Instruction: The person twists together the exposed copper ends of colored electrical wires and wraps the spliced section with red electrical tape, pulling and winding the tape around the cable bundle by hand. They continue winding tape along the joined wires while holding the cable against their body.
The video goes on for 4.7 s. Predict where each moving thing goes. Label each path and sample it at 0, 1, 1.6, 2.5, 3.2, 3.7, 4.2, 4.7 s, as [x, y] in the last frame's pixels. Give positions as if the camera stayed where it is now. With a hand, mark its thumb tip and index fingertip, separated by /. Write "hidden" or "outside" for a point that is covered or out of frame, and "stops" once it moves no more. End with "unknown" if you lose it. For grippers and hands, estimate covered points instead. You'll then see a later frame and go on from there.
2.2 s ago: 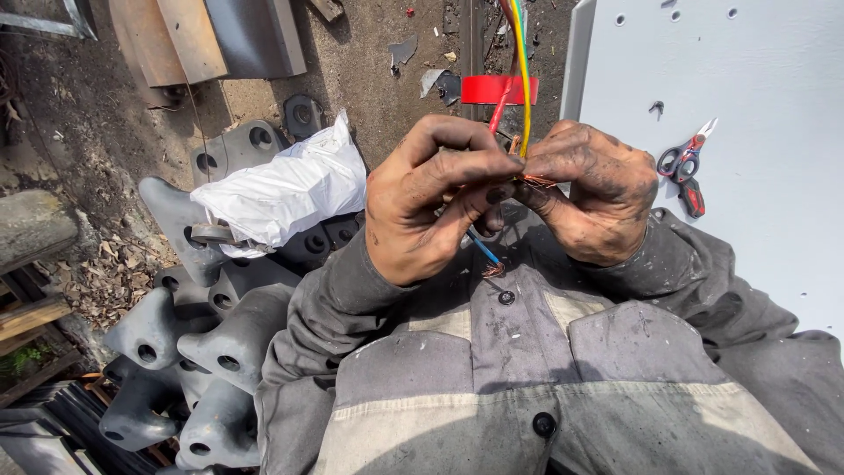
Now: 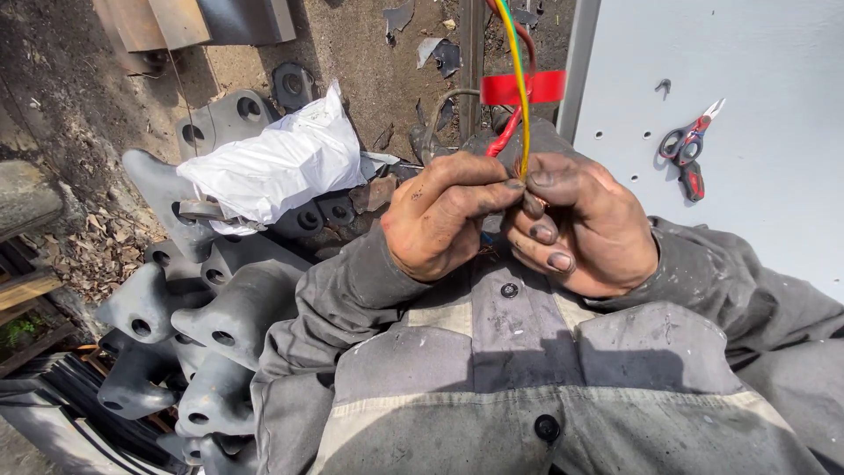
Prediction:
gray cable with colored wires: [522, 148] [514, 148] [499, 156] [549, 171] [554, 153] [417, 176] [416, 169] [409, 170]
left hand: [486, 200]/[505, 192] [481, 205]/[497, 198] [471, 211]/[487, 205] [552, 264]/[539, 167] [544, 205]/[544, 189] [414, 210]/[426, 221] [411, 212]/[409, 190] [408, 208]/[404, 196]
right hand: [536, 181]/[536, 198] [539, 160]/[525, 200] [550, 205]/[530, 195] [559, 216]/[572, 211] [568, 209]/[571, 192] [436, 204]/[439, 198] [448, 189]/[455, 186] [442, 197]/[447, 191]

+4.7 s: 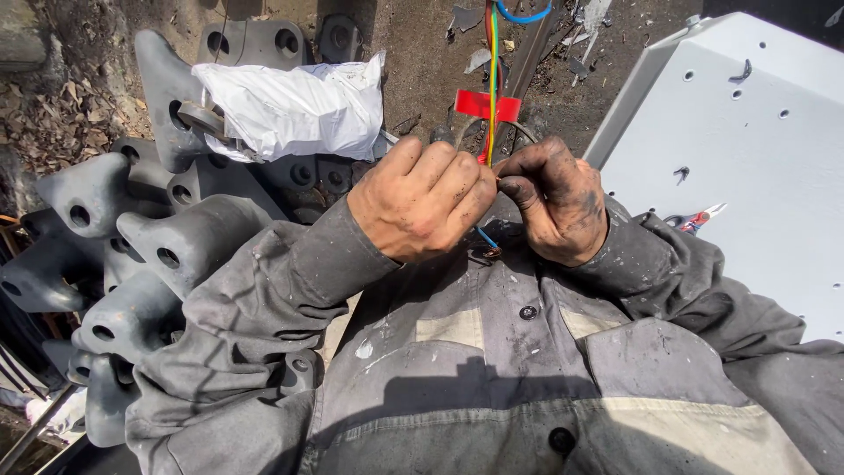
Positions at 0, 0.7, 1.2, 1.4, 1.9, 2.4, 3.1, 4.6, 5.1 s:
gray cable with colored wires: [489, 139] [466, 164] [465, 155] [469, 153] [466, 153] [496, 150] [517, 133] [602, 134] [621, 130]
left hand: [484, 178]/[482, 164] [445, 203]/[435, 166] [456, 173]/[456, 199] [446, 184]/[456, 193] [454, 174]/[457, 199] [486, 172]/[477, 180] [503, 154]/[498, 160] [581, 166]/[595, 146] [615, 163]/[623, 152]
right hand: [505, 178]/[509, 174] [479, 186]/[476, 180] [471, 185]/[474, 175] [480, 183]/[482, 176] [486, 176]/[489, 176] [504, 177]/[507, 177] [529, 160]/[528, 162] [598, 164]/[594, 160] [618, 160]/[604, 178]

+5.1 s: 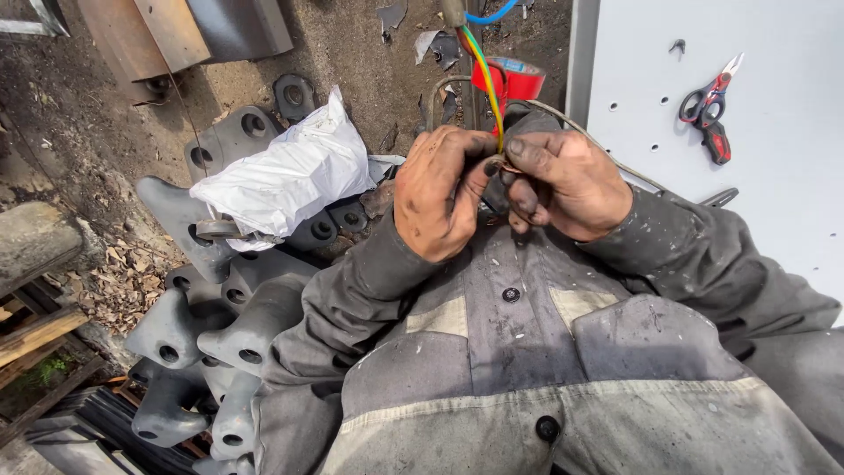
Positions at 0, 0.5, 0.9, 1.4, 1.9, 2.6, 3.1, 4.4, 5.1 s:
red electrical tape roll: [508, 79] [508, 79] [508, 79] [508, 79] [508, 79] [508, 79] [508, 79] [361, 200] [302, 222]
gray cable with colored wires: [498, 125] [487, 127] [455, 126] [464, 130] [456, 134] [421, 157] [414, 158] [373, 184] [338, 213]
left hand: [495, 161]/[500, 147] [488, 156]/[487, 147] [455, 149]/[458, 143] [461, 158]/[463, 137] [458, 170]/[450, 147] [435, 195]/[392, 168] [414, 189]/[417, 177] [364, 210]/[392, 223] [343, 243]/[371, 241]
right hand: [517, 147]/[516, 166] [503, 168]/[503, 170] [475, 174]/[504, 124] [492, 172]/[489, 197] [459, 185]/[466, 173] [425, 174]/[430, 158] [412, 150]/[411, 159] [407, 187]/[390, 158] [354, 213]/[346, 204]

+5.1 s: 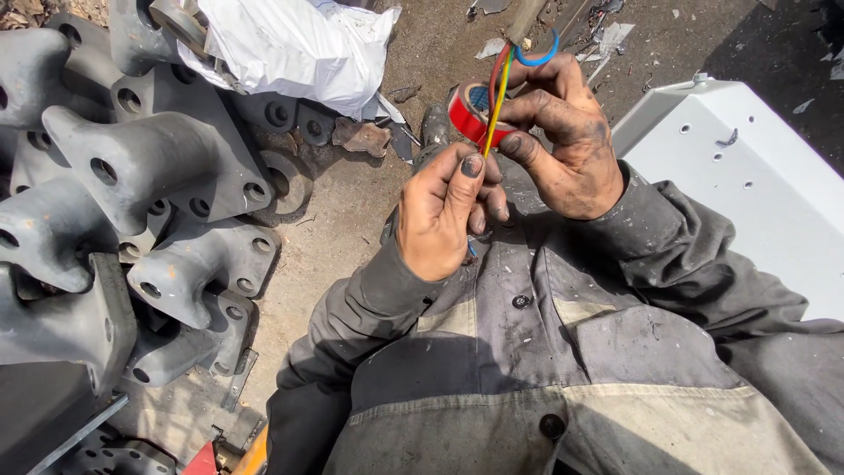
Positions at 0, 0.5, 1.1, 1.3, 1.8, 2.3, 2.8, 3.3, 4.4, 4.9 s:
red electrical tape roll: [483, 116] [468, 148] [552, 226] [542, 189] [482, 166] [505, 190] [618, 251] [802, 168] [837, 177] [712, 150]
gray cable with colored wires: [491, 129] [505, 131] [531, 171] [528, 165] [527, 172] [560, 136] [793, 212] outside outside outside
left hand: [478, 164]/[496, 179] [479, 182]/[502, 175] [492, 202]/[501, 211] [496, 199]/[506, 217] [512, 198]/[534, 206] [543, 199]/[555, 161] [816, 279]/[842, 238] outside outside outside
right hand: [501, 139]/[494, 125] [490, 137]/[487, 122] [588, 284]/[567, 228] [577, 203]/[556, 184] [502, 170]/[490, 111] [559, 207]/[561, 196] [686, 289]/[716, 299] outside outside [829, 185]/outside

